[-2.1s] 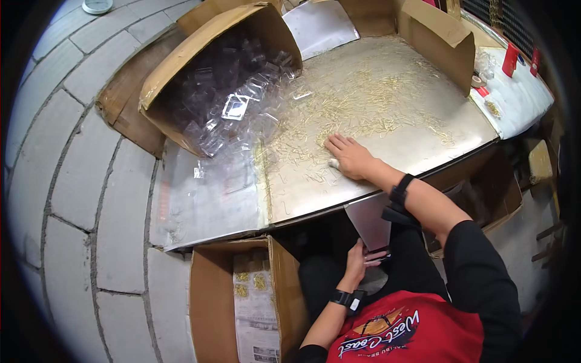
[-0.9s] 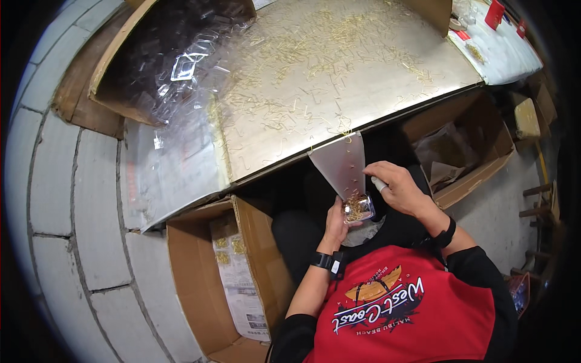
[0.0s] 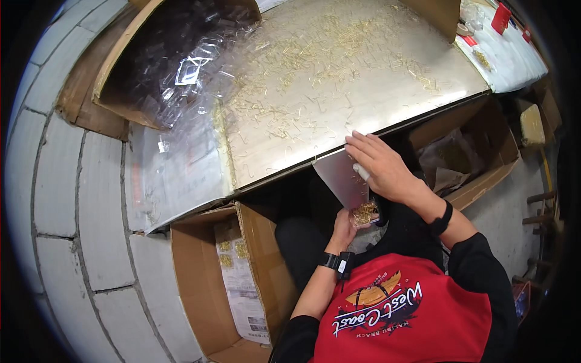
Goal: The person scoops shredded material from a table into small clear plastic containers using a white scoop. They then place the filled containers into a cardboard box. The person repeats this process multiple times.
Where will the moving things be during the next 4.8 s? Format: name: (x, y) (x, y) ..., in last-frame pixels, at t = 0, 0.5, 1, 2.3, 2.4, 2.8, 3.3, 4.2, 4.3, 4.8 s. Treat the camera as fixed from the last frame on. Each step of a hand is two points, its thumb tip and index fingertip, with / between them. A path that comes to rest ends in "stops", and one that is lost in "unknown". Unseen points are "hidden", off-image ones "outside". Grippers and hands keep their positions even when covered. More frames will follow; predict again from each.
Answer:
clear plastic container: (365, 214) (361, 221) (351, 229) (346, 225) (356, 216) (366, 210) (358, 230) (350, 228) stops
left hand: (352, 201)/(365, 200) (346, 207)/(361, 208) (331, 208)/(350, 213) (327, 214)/(344, 214) (338, 204)/(353, 203) (348, 197)/(361, 194) (345, 215)/(358, 217) (341, 233)/(342, 213) (340, 230)/(342, 212) (333, 217)/(345, 210)
right hand: (361, 168)/(349, 148) (388, 206)/(380, 199) (352, 219)/(346, 211) (303, 139)/(290, 123) (316, 141)/(304, 126) (326, 159)/(318, 143) (393, 202)/(386, 194) (367, 212)/(365, 214) (365, 211)/(364, 212) (358, 218)/(353, 210)

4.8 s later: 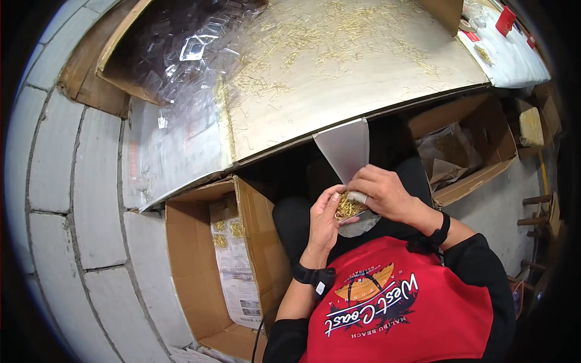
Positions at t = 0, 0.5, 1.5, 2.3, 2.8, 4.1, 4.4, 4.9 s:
clear plastic container: (350, 207) (341, 204) (234, 252) (239, 250) stops
clear plastic container: hidden hidden hidden hidden hidden (319, 146) (324, 180) (360, 195)
left hand: (332, 193)/(344, 187) (315, 191)/(337, 187) (224, 260)/(225, 255) (203, 207)/(203, 202) (226, 105)/(218, 108) (294, 143)/(299, 137) (299, 173)/(314, 164) (342, 175)/(356, 176)
right hand: (358, 195)/(353, 186) (362, 194)/(348, 182) (362, 166)/(339, 156) (273, 147)/(261, 137) (294, 105)/(282, 90) (331, 128)/(329, 120) (342, 150)/(338, 138) (337, 127)/(329, 99)

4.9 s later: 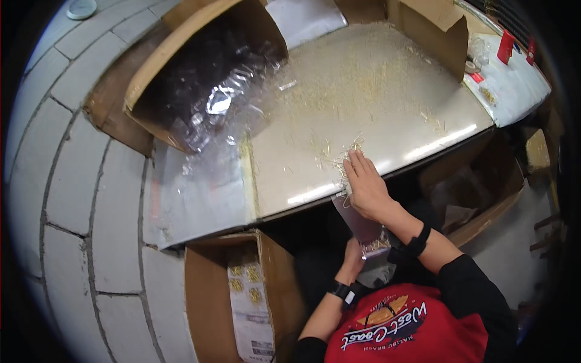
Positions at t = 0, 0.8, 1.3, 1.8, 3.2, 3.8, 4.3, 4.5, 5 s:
clear plastic container: (374, 245) (374, 250) (372, 247) (371, 252) (372, 258) (368, 256) (359, 251) (353, 237) hidden
left hand: (357, 228)/(370, 227) (359, 234)/(372, 237) (356, 232)/(367, 230) (353, 235)/(367, 234) (347, 236)/(369, 239) (345, 238)/(365, 238) (341, 230)/(351, 228) (338, 223)/(347, 221) (355, 206)/(367, 207)
right hand: (354, 185)/(347, 159) (374, 190)/(372, 164) (354, 206)/(347, 183) (384, 249)/(367, 242) (372, 243)/(367, 234) (373, 245)/(366, 239) (368, 242)/(368, 234) (353, 228)/(356, 224) (372, 214)/(377, 208)

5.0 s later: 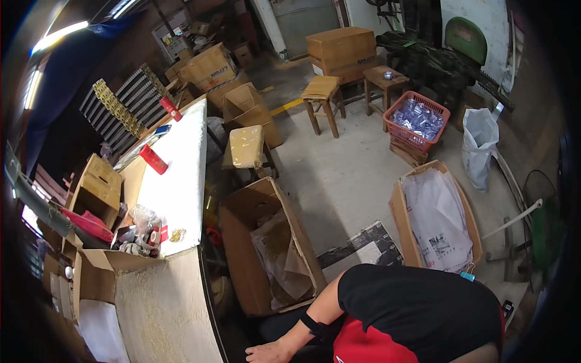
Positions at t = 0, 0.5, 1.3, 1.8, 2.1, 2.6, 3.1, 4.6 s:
left hand: outside outside/(261, 360) (254, 361)/(261, 351) outside outside outside outside outside
right hand: outside (267, 361)/(261, 356) (265, 361)/(262, 351) outside outside outside outside outside

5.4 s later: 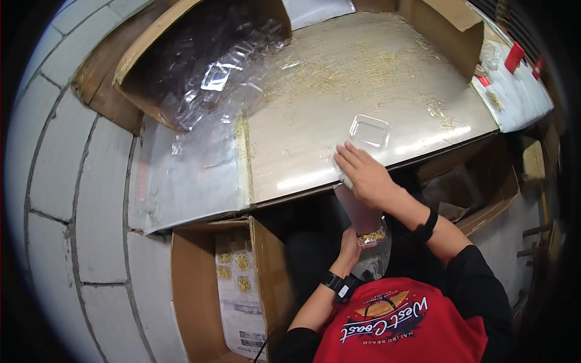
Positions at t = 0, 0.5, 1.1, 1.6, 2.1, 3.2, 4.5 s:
clear plastic container: (371, 236) (365, 245) (361, 246) (374, 249) (367, 239) (371, 238) (368, 233)
left hand: (357, 222)/(367, 220) (348, 228)/(364, 230) (346, 226)/(364, 228) (356, 227)/(373, 232) (351, 226)/(364, 225) (362, 230)/(365, 225) (347, 227)/(360, 219)
right hand: (351, 179)/(341, 156) (404, 235)/(393, 225) (379, 249)/(364, 235) (374, 231)/(370, 226) (395, 211)/(388, 206) (390, 227)/(388, 215) (370, 260)/(365, 253)

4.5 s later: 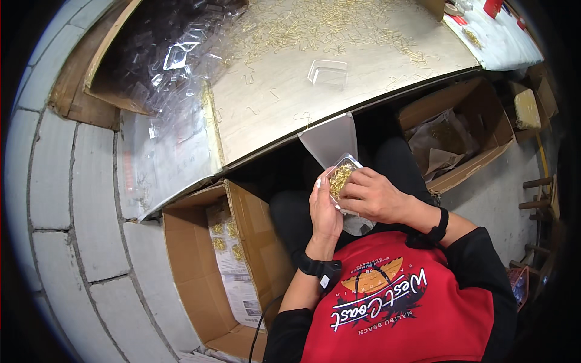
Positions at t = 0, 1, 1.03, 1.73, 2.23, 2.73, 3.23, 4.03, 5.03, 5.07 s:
clear plastic container: (344, 181) (334, 185) (332, 186) (240, 207) (229, 257) hidden hidden (220, 260) stops
clear plastic container: (328, 73) (328, 73) (328, 73) (328, 73) (328, 73) (328, 73) (328, 73) (299, 206) (354, 192) (354, 192)
left hand: (321, 177)/(335, 167) (312, 175)/(330, 169) (309, 175)/(327, 169) (202, 211)/(222, 199) (221, 267)/(222, 265) (225, 271)/(225, 268) (284, 95)/(274, 92) (288, 204)/(289, 195) (334, 177)/(350, 177) (335, 178)/(350, 178)
right hand: (350, 210)/(343, 202) (350, 192)/(331, 170) (347, 194)/(327, 171) (293, 200)/(265, 183) (331, 190)/(309, 183) (332, 188)/(323, 180) (415, 82)/(420, 64) (341, 83)/(333, 61) (365, 144)/(352, 129) (371, 149)/(358, 134)

